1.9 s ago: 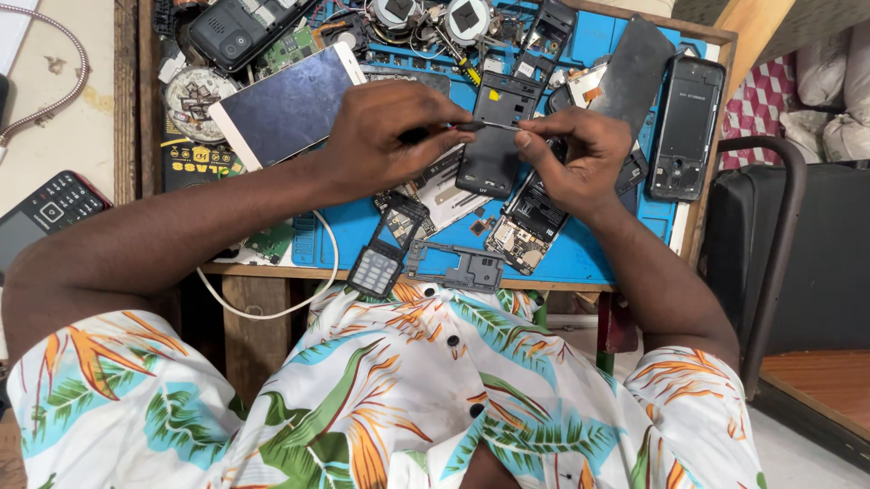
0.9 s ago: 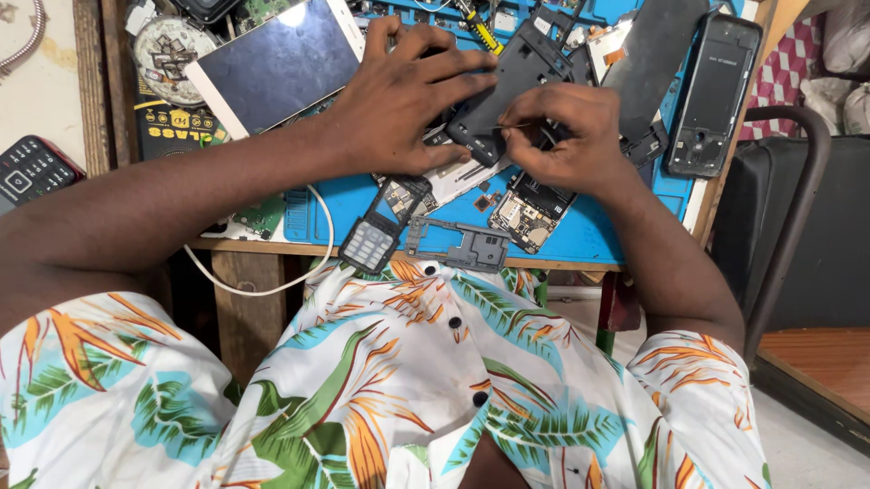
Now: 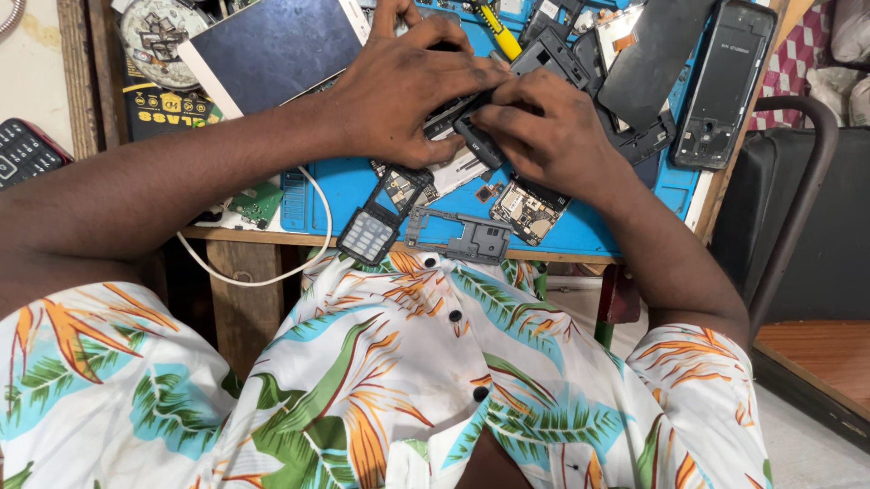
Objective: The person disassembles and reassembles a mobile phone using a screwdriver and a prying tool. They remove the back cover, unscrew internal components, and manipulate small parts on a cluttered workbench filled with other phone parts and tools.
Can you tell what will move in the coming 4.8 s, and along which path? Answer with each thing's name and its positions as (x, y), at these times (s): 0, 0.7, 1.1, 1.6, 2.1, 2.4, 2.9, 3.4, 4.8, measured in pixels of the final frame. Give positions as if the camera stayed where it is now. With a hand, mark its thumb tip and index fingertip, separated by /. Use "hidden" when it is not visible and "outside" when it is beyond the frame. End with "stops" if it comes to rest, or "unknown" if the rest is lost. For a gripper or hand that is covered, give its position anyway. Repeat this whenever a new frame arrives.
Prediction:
left hand: (449, 138)/(496, 75) (457, 144)/(499, 74) (459, 139)/(504, 68) (453, 141)/(500, 77) (459, 140)/(495, 82) (460, 142)/(492, 90) stops
right hand: (495, 133)/(481, 117) (484, 132)/(477, 115) (476, 126)/(479, 111) (477, 122)/(481, 103) (490, 131)/(476, 114) (494, 132)/(481, 115) (477, 126)/(479, 107) (492, 112)/(492, 94) (499, 121)/(502, 113)

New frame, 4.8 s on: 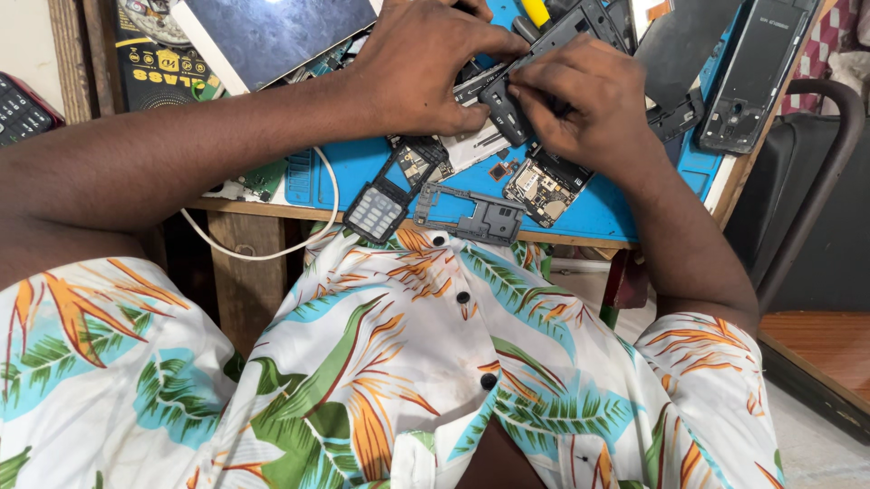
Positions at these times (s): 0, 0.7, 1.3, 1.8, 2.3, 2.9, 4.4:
black phone housing frame: (549, 65) (553, 66) (551, 67) (556, 70) (559, 74) (557, 76) (563, 93)
left hand: (476, 117)/(516, 47) (475, 116)/(510, 50) (477, 115)/(510, 55) (480, 113)/(509, 59) (487, 115)/(511, 65) (487, 117)/(508, 68) (480, 113)/(477, 93)
right hand: (519, 89)/(523, 80) (514, 101)/(503, 91) (522, 117)/(514, 104) (533, 119)/(525, 109) (535, 119)/(533, 110) (528, 114)/(532, 106) (556, 55)/(563, 55)

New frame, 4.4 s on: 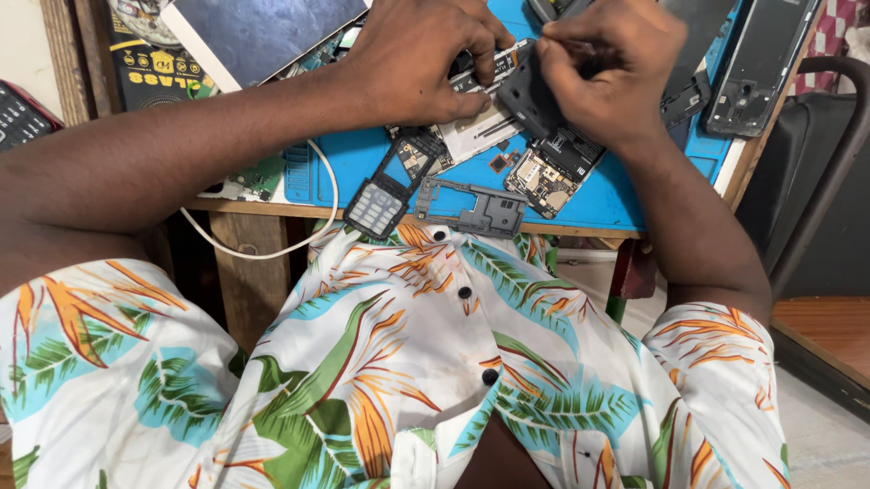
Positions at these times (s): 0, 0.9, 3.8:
black phone housing frame: (557, 77) (625, 143) (542, 82)
white smartphone with dark screen: (266, 22) (266, 22) (297, 36)
left hand: (475, 102)/(471, 82) (553, 137)/(553, 105) (379, 22)/outside
right hand: (549, 38)/(556, 38) outside (611, 33)/outside

